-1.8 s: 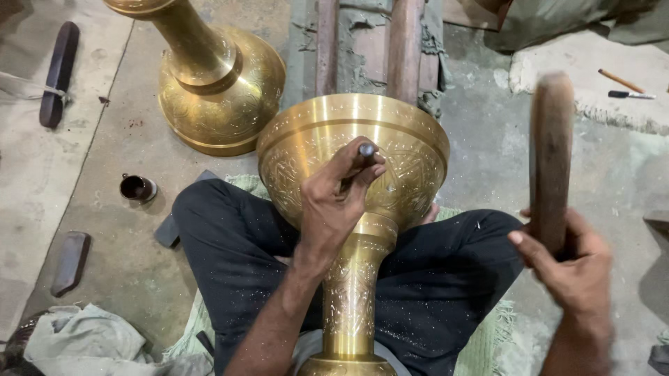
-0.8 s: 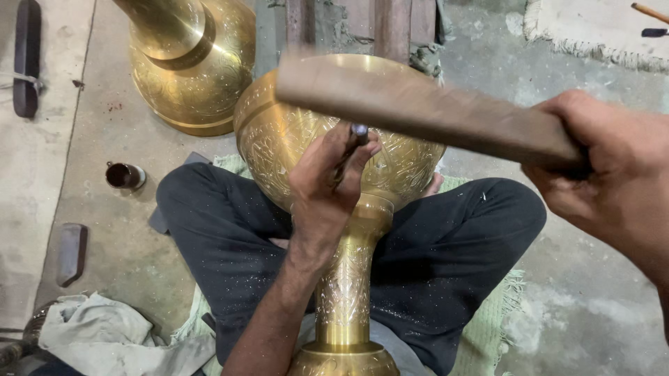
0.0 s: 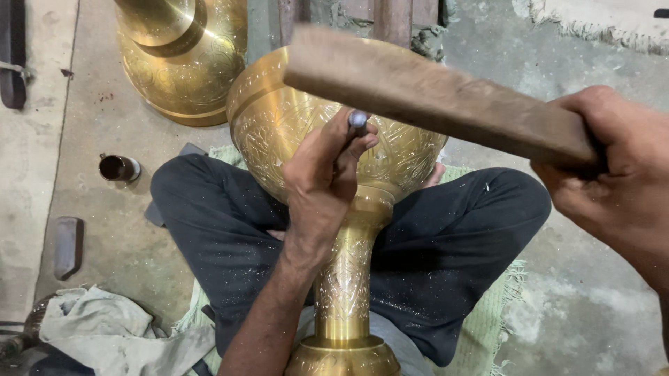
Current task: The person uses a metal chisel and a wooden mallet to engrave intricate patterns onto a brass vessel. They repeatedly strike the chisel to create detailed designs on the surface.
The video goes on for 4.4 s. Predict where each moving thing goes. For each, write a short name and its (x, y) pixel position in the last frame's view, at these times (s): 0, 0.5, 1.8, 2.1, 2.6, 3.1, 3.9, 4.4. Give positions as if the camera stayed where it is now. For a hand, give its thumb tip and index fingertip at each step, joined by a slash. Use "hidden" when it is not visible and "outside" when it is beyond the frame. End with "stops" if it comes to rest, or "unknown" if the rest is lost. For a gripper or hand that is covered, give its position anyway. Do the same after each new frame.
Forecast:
metal chisel: (352, 129) (347, 144) hidden (344, 145) (341, 145) (337, 146) (342, 146) hidden
wooden mallet stick: (444, 107) (412, 109) (425, 131) (396, 114) (412, 150) (423, 125) (393, 108) (399, 144)
left hand: (358, 139)/(362, 110) (369, 141)/(365, 141) (359, 141)/(359, 122) (365, 145)/(358, 145) (358, 151)/(358, 154) (355, 150)/(351, 144) (359, 149)/(352, 135) (351, 149)/(355, 150)
right hand: (534, 149)/(544, 121) (514, 158)/(523, 127) (520, 172)/(527, 134) (512, 171)/(518, 135) (506, 181)/(520, 157) (517, 185)/(527, 146) (509, 167)/(520, 142) (501, 175)/(511, 137)

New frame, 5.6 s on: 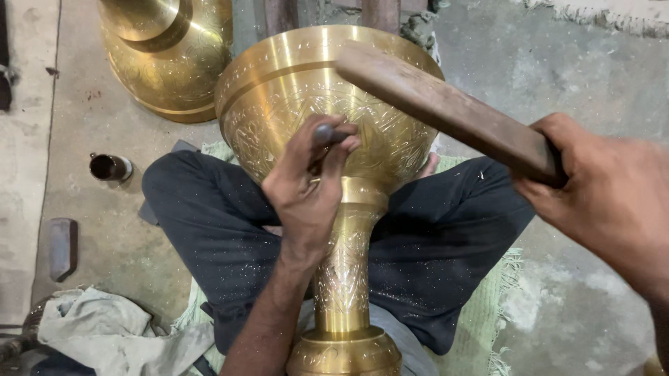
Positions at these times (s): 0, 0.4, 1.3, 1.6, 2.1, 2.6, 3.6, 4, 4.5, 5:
metal chisel: (322, 141) (339, 139) hidden hidden hidden (352, 149) hidden hidden hidden hidden
wooden mallet stick: (452, 113) (453, 119) (402, 144) (401, 143) (396, 152) (407, 197) (408, 135) (383, 152) (378, 141) (394, 156)
left hand: (345, 139)/(334, 118) (358, 140)/(347, 116) (343, 148)/(346, 147) (348, 152)/(344, 151) (343, 156)/(343, 156) (361, 160)/(351, 158) (349, 146)/(344, 129) (342, 157)/(344, 155) (346, 154)/(342, 159) (344, 161)/(342, 163)
right hand: (523, 178)/(537, 153) (531, 164)/(539, 135) (508, 178)/(514, 155) (514, 186)/(525, 169) (498, 187)/(512, 167) (507, 193)/(508, 169) (503, 167)/(506, 133) (492, 173)/(491, 143) (492, 178)/(504, 154) (495, 191)/(508, 167)

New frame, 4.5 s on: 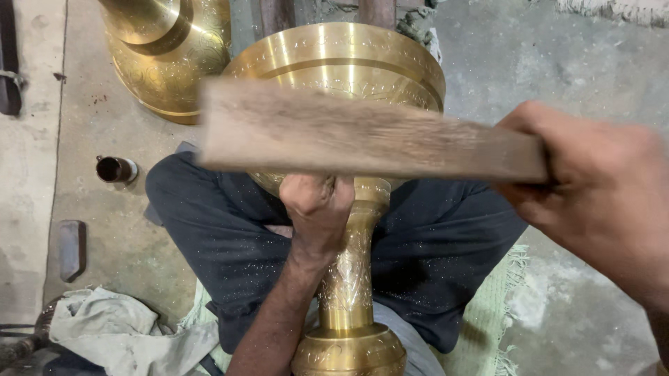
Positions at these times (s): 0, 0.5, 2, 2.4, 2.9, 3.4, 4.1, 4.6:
metal chisel: hidden hidden hidden hidden hidden (341, 144) (356, 90) (419, 135)
wooden mallet stick: (376, 138) (393, 154) (382, 144) (373, 138) (379, 153) (425, 112) (581, 158) (539, 172)
left hand: (345, 152)/(342, 157) (344, 160)/(342, 161) (346, 153)/(343, 158) (348, 154)/(344, 156) (351, 153)/(351, 158) (363, 150)/(352, 135) (362, 116)/(373, 77) (398, 142)/(431, 122)
right hand: (492, 173)/(504, 149) (496, 186)/(509, 162) (492, 176)/(494, 143) (493, 155)/(494, 141) (488, 153)/(496, 144) (520, 155)/(523, 125) (490, 196)/(503, 197) (471, 236)/(482, 231)

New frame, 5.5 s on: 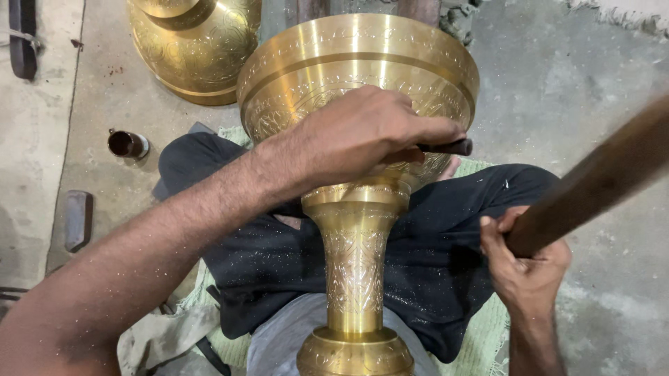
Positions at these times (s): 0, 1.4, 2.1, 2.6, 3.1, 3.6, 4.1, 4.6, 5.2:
metal chisel: (445, 147) (449, 137) (449, 144) (449, 152) (445, 152) (442, 154) (447, 126) (453, 146) (452, 147)
wooden mallet stick: (594, 180) (566, 149) (506, 164) (591, 195) (505, 170) (598, 208) (505, 157) (486, 157) (516, 166)
left hand: (423, 151)/(457, 135) (426, 138)/(467, 125) (434, 147)/(463, 134) (427, 145)/(461, 139) (419, 147)/(455, 137) (415, 152)/(453, 141) (420, 126)/(462, 111) (431, 142)/(464, 133) (431, 143)/(459, 137)
right hand: (487, 224)/(495, 228) (488, 223)/(502, 216) (494, 217)/(503, 212) (491, 219)/(503, 216) (493, 218)/(508, 221) (494, 223)/(504, 228) (475, 221)/(488, 209) (478, 223)/(487, 203) (499, 219)/(510, 217)

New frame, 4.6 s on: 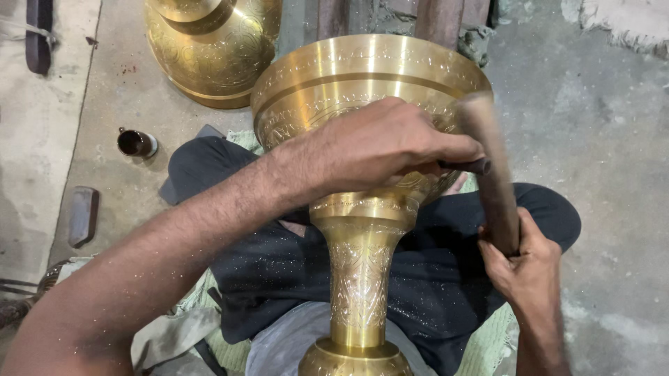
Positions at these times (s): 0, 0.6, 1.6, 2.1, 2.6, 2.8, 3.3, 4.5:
metal chisel: (464, 165) (463, 166) (454, 172) (451, 181) (462, 154) (464, 161) (463, 161) (458, 176)
wooden mallet stick: (493, 174) (523, 186) (507, 197) (599, 261) (500, 175) (487, 179) (604, 202) (602, 214)
left hand: (443, 160)/(476, 153) (442, 161)/(471, 156) (433, 164)/(468, 159) (429, 176)/(459, 171) (439, 154)/(476, 147) (436, 156)/(475, 150) (434, 163)/(476, 147) (427, 164)/(461, 162)
right hand: (484, 240)/(493, 220) (504, 237)/(516, 236) (489, 235)/(506, 234) (498, 237)/(514, 241) (480, 238)/(490, 221) (490, 239)/(499, 222) (503, 232)/(513, 232) (493, 230)/(506, 231)

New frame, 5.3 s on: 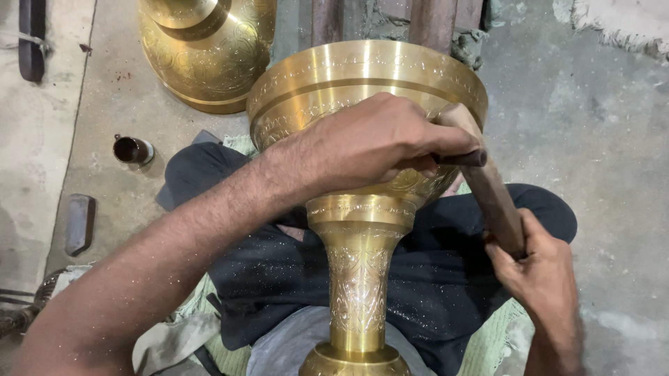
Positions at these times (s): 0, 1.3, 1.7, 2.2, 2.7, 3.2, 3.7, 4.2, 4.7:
metal chisel: (461, 159) (457, 168) (455, 169) (462, 148) (460, 153) (456, 160) (455, 163) (463, 148) (432, 110)
wooden mallet stick: (487, 185) (528, 185) (519, 192) (491, 176) (605, 200) (516, 180) (513, 187) (561, 168) (531, 166)
left hand: (433, 150)/(473, 143) (421, 166)/(474, 155) (425, 167)/(461, 158) (435, 149)/(476, 141) (431, 157)/(474, 141) (429, 156)/(472, 147) (428, 155)/(463, 152) (434, 150)/(473, 140) (417, 127)/(459, 100)
right hand: (490, 237)/(499, 225) (504, 228)/(515, 234) (507, 226)/(522, 221) (492, 232)/(504, 215) (511, 221)/(521, 218) (516, 222)/(530, 213) (504, 221)/(522, 223) (510, 213)/(525, 208) (515, 222)/(533, 214)

